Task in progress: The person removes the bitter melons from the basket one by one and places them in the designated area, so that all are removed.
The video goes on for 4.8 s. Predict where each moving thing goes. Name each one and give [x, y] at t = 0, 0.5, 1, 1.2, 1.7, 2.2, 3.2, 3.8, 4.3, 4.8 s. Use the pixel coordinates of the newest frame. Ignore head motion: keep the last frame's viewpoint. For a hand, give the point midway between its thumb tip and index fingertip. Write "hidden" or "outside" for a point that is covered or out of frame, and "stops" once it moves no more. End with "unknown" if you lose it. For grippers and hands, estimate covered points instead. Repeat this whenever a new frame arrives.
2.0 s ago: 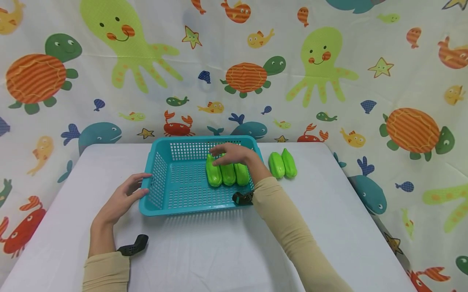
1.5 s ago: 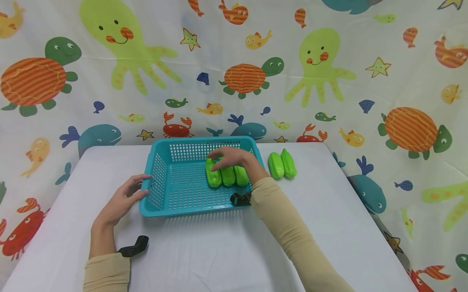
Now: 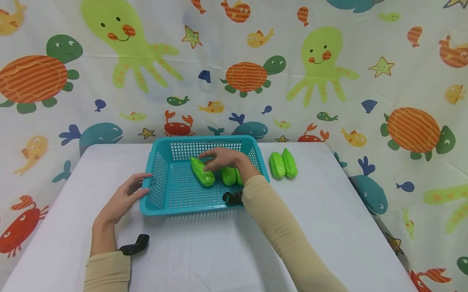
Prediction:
green bitter melon: [203, 173] [202, 171] [201, 172] [202, 172] [201, 173] [200, 174] [202, 151] [219, 132] [238, 130] [270, 133]
right hand: [196, 165] [194, 168] [192, 170] [191, 171] [190, 172] [190, 173] [192, 149] [212, 129] [232, 126] [264, 129]

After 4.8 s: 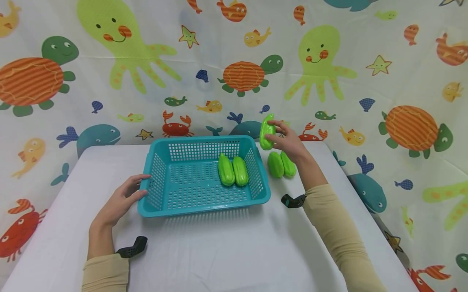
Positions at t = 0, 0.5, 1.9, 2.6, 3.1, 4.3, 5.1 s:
green bitter melon: [268, 133] [291, 141] [300, 162] stops
right hand: [262, 129] [286, 137] [296, 157] [296, 156] [298, 155] [283, 121] [243, 129]

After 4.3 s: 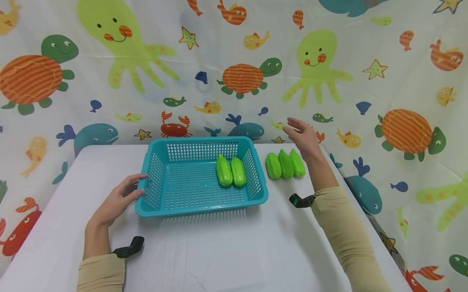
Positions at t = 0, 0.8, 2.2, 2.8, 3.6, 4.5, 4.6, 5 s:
green bitter melon: [224, 171] [224, 171] [224, 171] [224, 172] [218, 173] [215, 171] stops
right hand: [282, 123] [242, 130] [213, 152] [215, 161] [208, 170] [205, 170] stops

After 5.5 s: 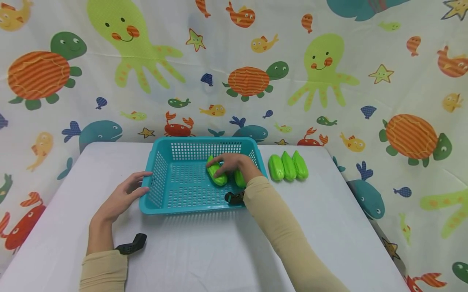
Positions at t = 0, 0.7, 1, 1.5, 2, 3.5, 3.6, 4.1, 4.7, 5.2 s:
green bitter melon: [216, 172] [217, 172] [216, 172] [217, 172] [217, 172] [252, 158] [258, 160] [279, 177] [287, 194] [286, 196]
right hand: [206, 173] [205, 173] [205, 173] [205, 172] [205, 171] [245, 153] [252, 157] [275, 174] [280, 189] [279, 193]

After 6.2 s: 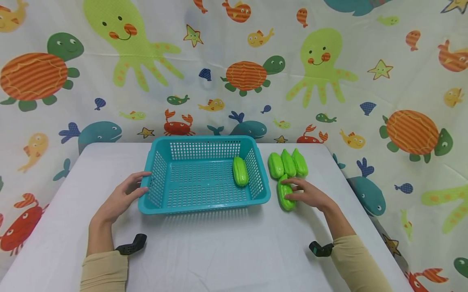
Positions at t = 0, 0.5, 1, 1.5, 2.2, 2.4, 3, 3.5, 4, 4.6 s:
green bitter melon: [241, 171] [241, 171] [241, 171] [241, 171] [241, 171] [241, 171] [241, 171] [239, 172] [234, 171] [228, 171]
right hand: [280, 190] [285, 180] [282, 167] [269, 140] [229, 139] [228, 144] [228, 153] [228, 159] [225, 164] [218, 165]

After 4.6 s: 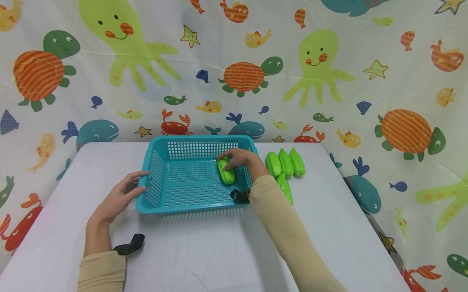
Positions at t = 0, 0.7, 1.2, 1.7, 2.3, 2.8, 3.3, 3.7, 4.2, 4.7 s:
green bitter melon: [226, 170] [226, 170] [225, 170] [227, 170] [227, 171] [227, 171] [226, 165] [224, 153] [230, 145] [243, 144]
right hand: [216, 165] [217, 166] [215, 166] [215, 168] [215, 169] [215, 168] [215, 161] [215, 147] [222, 137] [236, 137]

